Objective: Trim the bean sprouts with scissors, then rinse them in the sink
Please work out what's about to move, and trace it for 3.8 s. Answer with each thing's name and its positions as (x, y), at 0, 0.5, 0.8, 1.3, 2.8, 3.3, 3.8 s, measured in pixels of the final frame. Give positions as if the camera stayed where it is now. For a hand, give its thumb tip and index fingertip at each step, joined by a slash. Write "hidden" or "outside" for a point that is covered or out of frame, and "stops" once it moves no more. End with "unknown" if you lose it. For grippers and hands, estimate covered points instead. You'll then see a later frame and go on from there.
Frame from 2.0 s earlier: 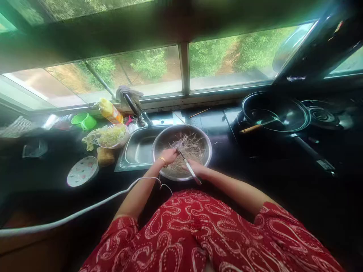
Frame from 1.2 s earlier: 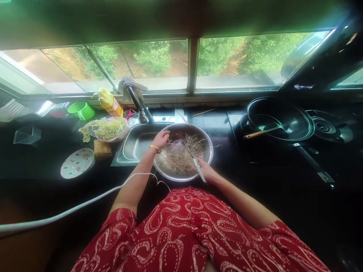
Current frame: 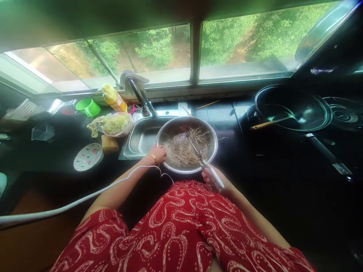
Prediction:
thin bean sprout strand: hidden (170, 139) (172, 124) (171, 124) hidden hidden hidden
left hand: (166, 160)/(166, 160) (160, 140)/(168, 137) (165, 129)/(172, 124) (166, 131)/(168, 125) (178, 151)/(177, 145) (162, 137)/(163, 138) (176, 126)/(176, 129)

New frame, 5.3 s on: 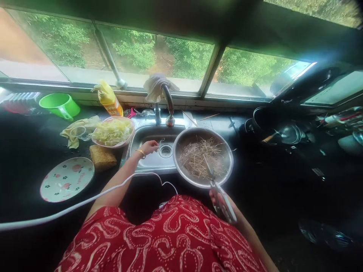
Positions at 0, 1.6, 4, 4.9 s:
white-handled kitchen scissors: (216, 187) (234, 180) (222, 178) (238, 187)
left hand: (159, 147)/(158, 148) (204, 139)/(201, 141) (191, 145)/(184, 147) (206, 157)/(207, 150)
right hand: (216, 192)/(211, 193) (231, 185)/(226, 179) (222, 182)/(217, 184) (234, 193)/(232, 183)

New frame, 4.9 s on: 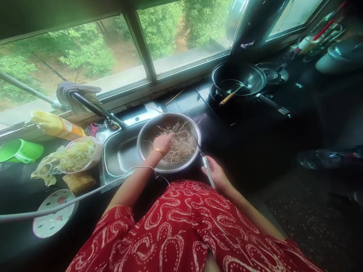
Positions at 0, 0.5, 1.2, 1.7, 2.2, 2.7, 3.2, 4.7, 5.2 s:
white-handled kitchen scissors: (204, 161) (196, 161) (182, 162) (179, 162) (198, 160) (211, 155) (214, 154) hidden (201, 155)
thin bean sprout strand: hidden (179, 124) (148, 132) (149, 144) hidden hidden hidden hidden hidden
left hand: (173, 144)/(173, 136) (179, 124)/(180, 125) (127, 129)/(130, 128) (141, 141)/(143, 142) (161, 149)/(164, 146) (176, 148)/(172, 149) (181, 118)/(181, 121) (174, 122)/(173, 125) (155, 108)/(155, 111)

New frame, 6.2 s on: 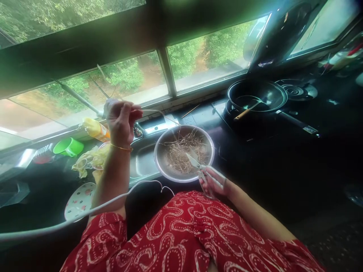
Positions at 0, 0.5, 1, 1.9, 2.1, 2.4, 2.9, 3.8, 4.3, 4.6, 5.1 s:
white-handled kitchen scissors: (202, 170) (185, 160) (194, 165) (198, 170) (199, 169) (201, 166) (205, 166) (192, 170) (203, 171) (206, 169) (212, 165)
long bean sprout strand: (136, 110) (154, 151) (134, 154) hidden hidden hidden hidden hidden hidden hidden hidden
thin bean sprout strand: hidden hidden hidden hidden hidden (177, 137) (165, 122) (181, 157) hidden hidden hidden
left hand: (128, 102)/(129, 104) (145, 151)/(147, 151) (141, 156)/(142, 157) (176, 158)/(174, 162) (173, 143)/(172, 148) (175, 131)/(175, 133) (166, 118)/(168, 120) (179, 152)/(182, 151) (182, 154)/(176, 155) (207, 144)/(208, 145) (158, 114)/(163, 118)
right hand: (204, 167)/(200, 176) (191, 153)/(179, 163) (192, 162)/(190, 166) (191, 171)/(194, 167) unknown

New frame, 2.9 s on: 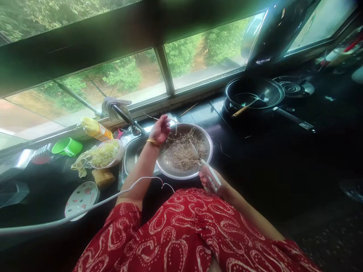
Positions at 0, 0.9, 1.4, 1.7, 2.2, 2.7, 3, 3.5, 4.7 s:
white-handled kitchen scissors: (203, 163) (190, 167) (202, 168) (205, 166) (210, 162) (208, 162) (219, 164) (219, 163) (208, 166)
thin bean sprout strand: (163, 120) (180, 155) hidden hidden hidden hidden hidden hidden hidden
left hand: (164, 116)/(166, 118) (178, 150)/(181, 150) (181, 152)/(175, 153) (205, 142)/(207, 143) (156, 113)/(161, 117) (172, 147)/(170, 149) (194, 134)/(188, 133) (179, 120)/(180, 123) (159, 134)/(163, 138)
right hand: (202, 167)/(200, 169) (185, 168)/(185, 168) (197, 172)/(200, 165) unknown

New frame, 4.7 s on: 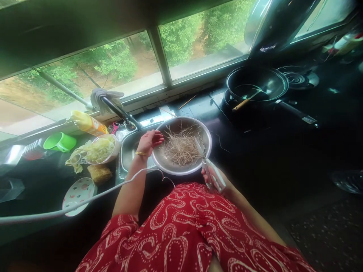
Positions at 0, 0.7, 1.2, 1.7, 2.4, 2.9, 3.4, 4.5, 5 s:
white-handled kitchen scissors: (206, 162) (211, 164) (222, 161) (224, 162) (212, 163) (209, 161) (206, 161) (208, 159) (193, 153)
left hand: (154, 129)/(159, 133) (172, 144)/(173, 141) (168, 144)/(171, 137) (175, 158)/(176, 160) (168, 143)/(167, 144) (159, 149)/(156, 154) (168, 140)/(168, 145) (175, 134)/(175, 135) (177, 141)/(178, 141)
right hand: (207, 167)/(204, 169) (213, 168)/(209, 172) (225, 166)/(219, 164) (227, 165)/(220, 166) (215, 167)/(210, 169) (212, 166)/(208, 167) (210, 166)/(205, 169) (211, 165)/(205, 168) (198, 156)/(192, 164)

